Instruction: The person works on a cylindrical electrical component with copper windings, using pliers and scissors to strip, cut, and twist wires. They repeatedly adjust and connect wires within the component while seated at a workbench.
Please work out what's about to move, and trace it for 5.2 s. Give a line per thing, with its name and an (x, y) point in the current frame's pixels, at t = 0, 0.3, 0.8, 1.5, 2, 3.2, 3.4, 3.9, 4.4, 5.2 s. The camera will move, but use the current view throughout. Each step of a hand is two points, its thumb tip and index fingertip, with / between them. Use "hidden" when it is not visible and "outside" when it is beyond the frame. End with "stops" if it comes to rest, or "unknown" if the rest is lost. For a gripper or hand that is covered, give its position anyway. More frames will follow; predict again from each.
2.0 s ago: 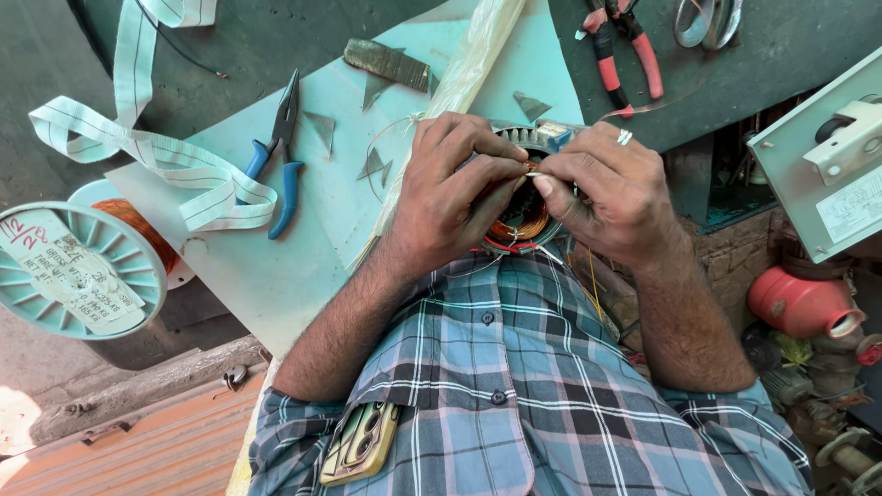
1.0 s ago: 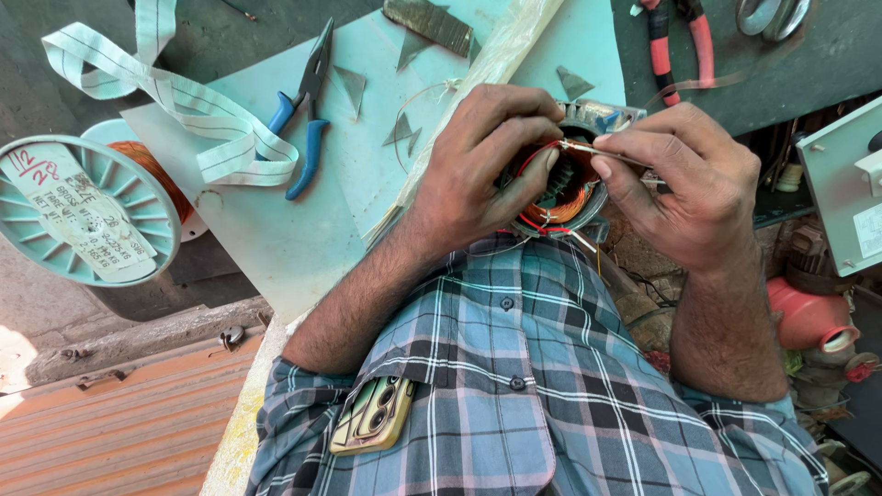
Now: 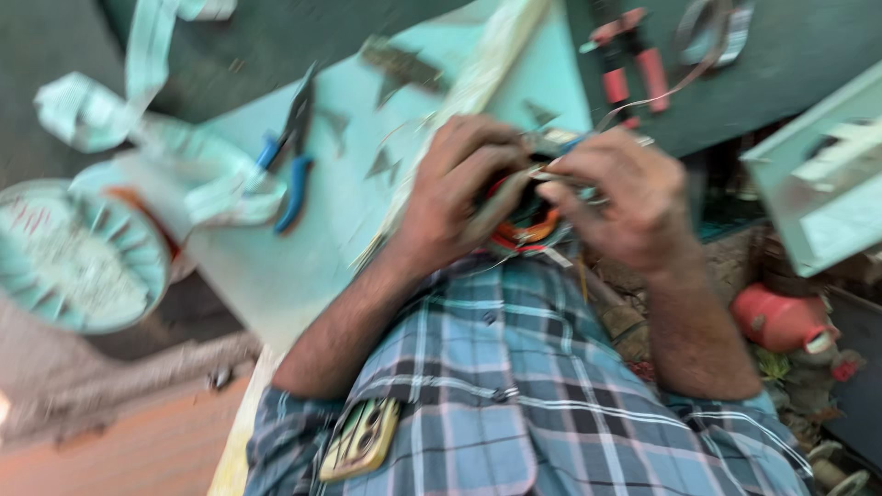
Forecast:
right hand: (540, 184)/(563, 163) (548, 175)/(566, 165) (553, 165)/(566, 159) (547, 173)/(553, 159) (553, 173)/(562, 154) (540, 188)/(549, 163) (546, 175)/(551, 162) (541, 184)/(552, 160) (544, 176)/(555, 161) (533, 179)/(541, 167)

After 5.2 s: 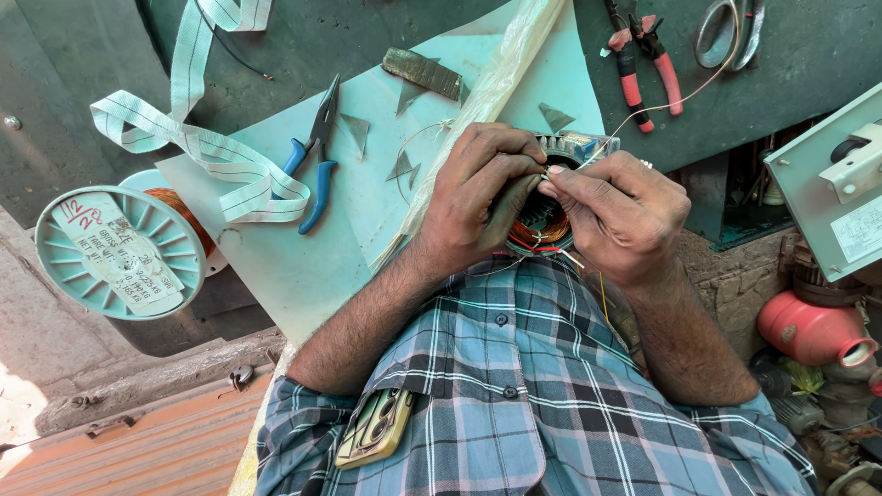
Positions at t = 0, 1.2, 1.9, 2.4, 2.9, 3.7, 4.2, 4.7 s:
motor stator with copper windings: (543, 204) (547, 203) (544, 206) (547, 206) (545, 209) (536, 186) (520, 187) (521, 184)
large metal scissors: (730, 29) (730, 29) (730, 29) (730, 29) (730, 29) (730, 29) (730, 29) (833, 123)
left hand: (537, 183)/(532, 167) (536, 178)/(533, 166) (539, 185)/(536, 167) (535, 181)/(534, 166) (537, 183)/(533, 168) (570, 234)/(547, 166) (530, 212)/(531, 192) (545, 217)/(533, 213)
right hand: (545, 184)/(553, 172) (559, 184)/(568, 171) (551, 180)/(556, 170) (565, 181)/(560, 175) (561, 178)/(556, 172) (620, 313)/(627, 282) (731, 98)/(787, 63) (787, 32)/(766, 45)

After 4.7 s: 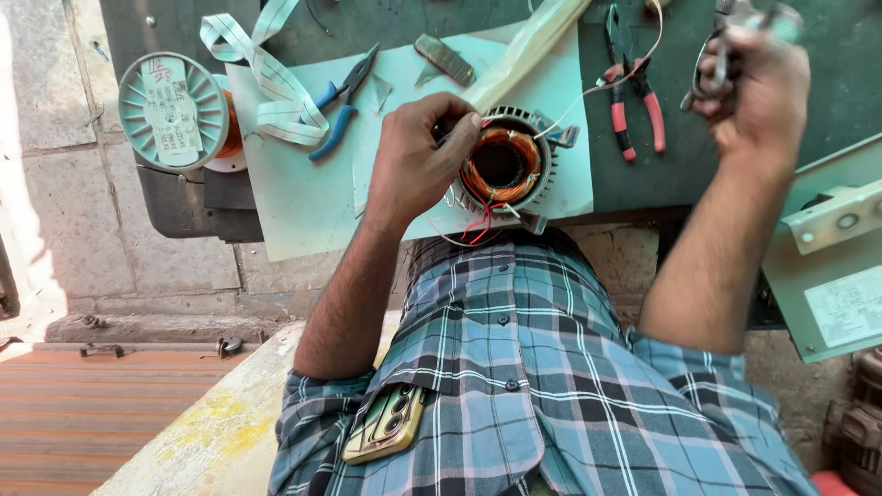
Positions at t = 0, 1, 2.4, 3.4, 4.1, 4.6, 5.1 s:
motor stator with copper windings: (500, 165) (510, 158) (523, 176) stops
large metal scissors: (728, 48) (597, 251) (676, 166) (705, 145) stops
long thin white wire: hidden hidden (422, 238) (289, 316) (268, 155) outside (297, 89)
left hand: (476, 119)/(471, 122) (476, 120)/(482, 120) (393, 117)/(404, 119) (327, 265)/(323, 254) (154, 154)/(138, 124) (414, 177)/(421, 169) (399, 163)/(419, 150)
right hand: (736, 27)/(721, 44) (604, 284)/(620, 309) (632, 232)/(635, 227) (665, 212)/(709, 167) (639, 235)/(676, 203) (620, 238)/(658, 215) (606, 235)/(618, 229)

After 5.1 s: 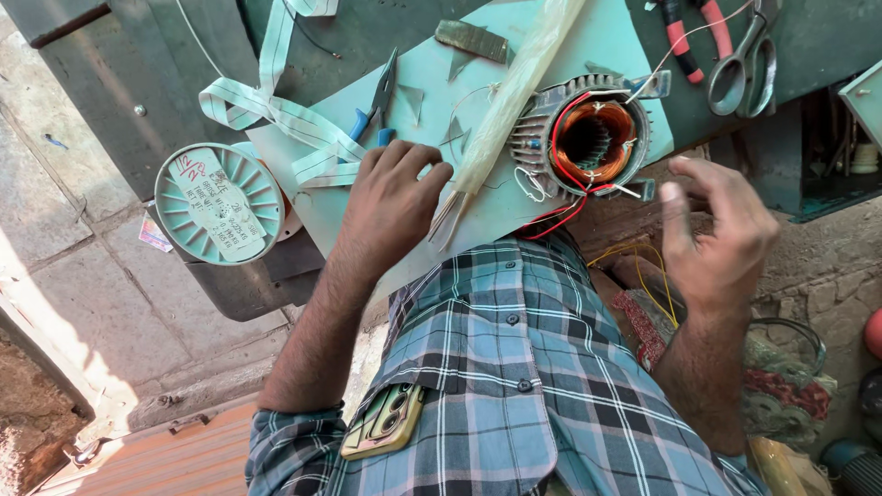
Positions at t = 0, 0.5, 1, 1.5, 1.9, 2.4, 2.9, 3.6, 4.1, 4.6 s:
motor stator with copper windings: (587, 139) (587, 139) (587, 139) (587, 139) (587, 139) (587, 139) (587, 139) (587, 139) (639, 178) (625, 167)
left hand: (430, 184)/(445, 164) (527, 233)/(524, 215) (534, 224)/(539, 206) (532, 226)/(541, 205) (546, 221)/(540, 208) (545, 219)/(537, 208) (541, 157)/(532, 157) (647, 98)/(638, 84) (559, 84)/(580, 60) (547, 155)/(559, 119)
right hand: (667, 182)/(678, 173) (650, 183)/(668, 179) (556, 223)/(569, 213) (545, 234)/(556, 224) (558, 206)/(554, 199) (597, 238)/(589, 239) (771, 151)/(769, 142) (740, 30)/(729, 35) (691, 177)/(686, 139) (673, 110)/(669, 99)

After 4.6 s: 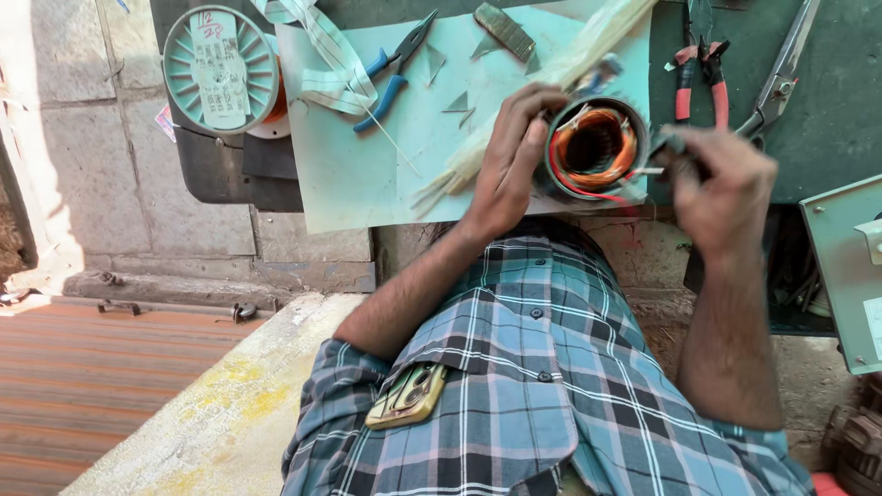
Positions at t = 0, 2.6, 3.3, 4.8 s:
motor stator with copper windings: (593, 147) (553, 111) stops
red-handled pliers: (700, 66) (700, 66) (700, 66) (607, 215)
piece of black wire: hidden hidden (327, 289) (573, 156)
right hand: (661, 139)/(660, 124) (792, 285)/(854, 253) (627, 257)/(623, 245) (572, 231)/(576, 191)

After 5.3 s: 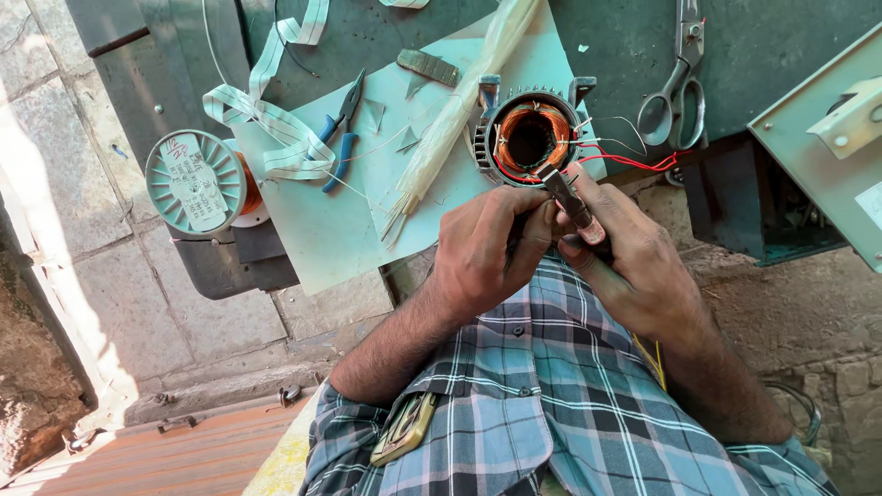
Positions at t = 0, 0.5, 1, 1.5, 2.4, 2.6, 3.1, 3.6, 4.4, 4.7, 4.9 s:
red-handled pliers: (580, 218) (585, 220) (589, 208) (584, 206) (592, 238) (593, 244) (671, 68) (637, 142) (603, 13) stops
piece of black wire: (543, 190) (545, 186) (564, 187) (561, 194) (569, 235) (488, 221) (498, 251) (547, 189) (460, 119) (465, 128) hidden
left hand: (551, 213)/(542, 201) (552, 212)/(544, 197) (554, 191)/(559, 201) (558, 205)/(547, 192) (562, 247)/(541, 260) (570, 263)/(538, 273) (549, 268)/(525, 280) (531, 200)/(546, 217) (447, 129)/(467, 133) (451, 133)/(463, 140) (445, 168)/(457, 176)
right hand: (563, 241)/(571, 164) (569, 238)/(568, 212) (566, 232)/(568, 163) (576, 243)/(564, 227) (596, 253)/(567, 223) (587, 247)/(564, 212) (612, 105)/(611, 99) (629, 177)/(613, 156) (605, 191)/(601, 187) (586, 241)/(581, 169) (581, 215)/(581, 135)

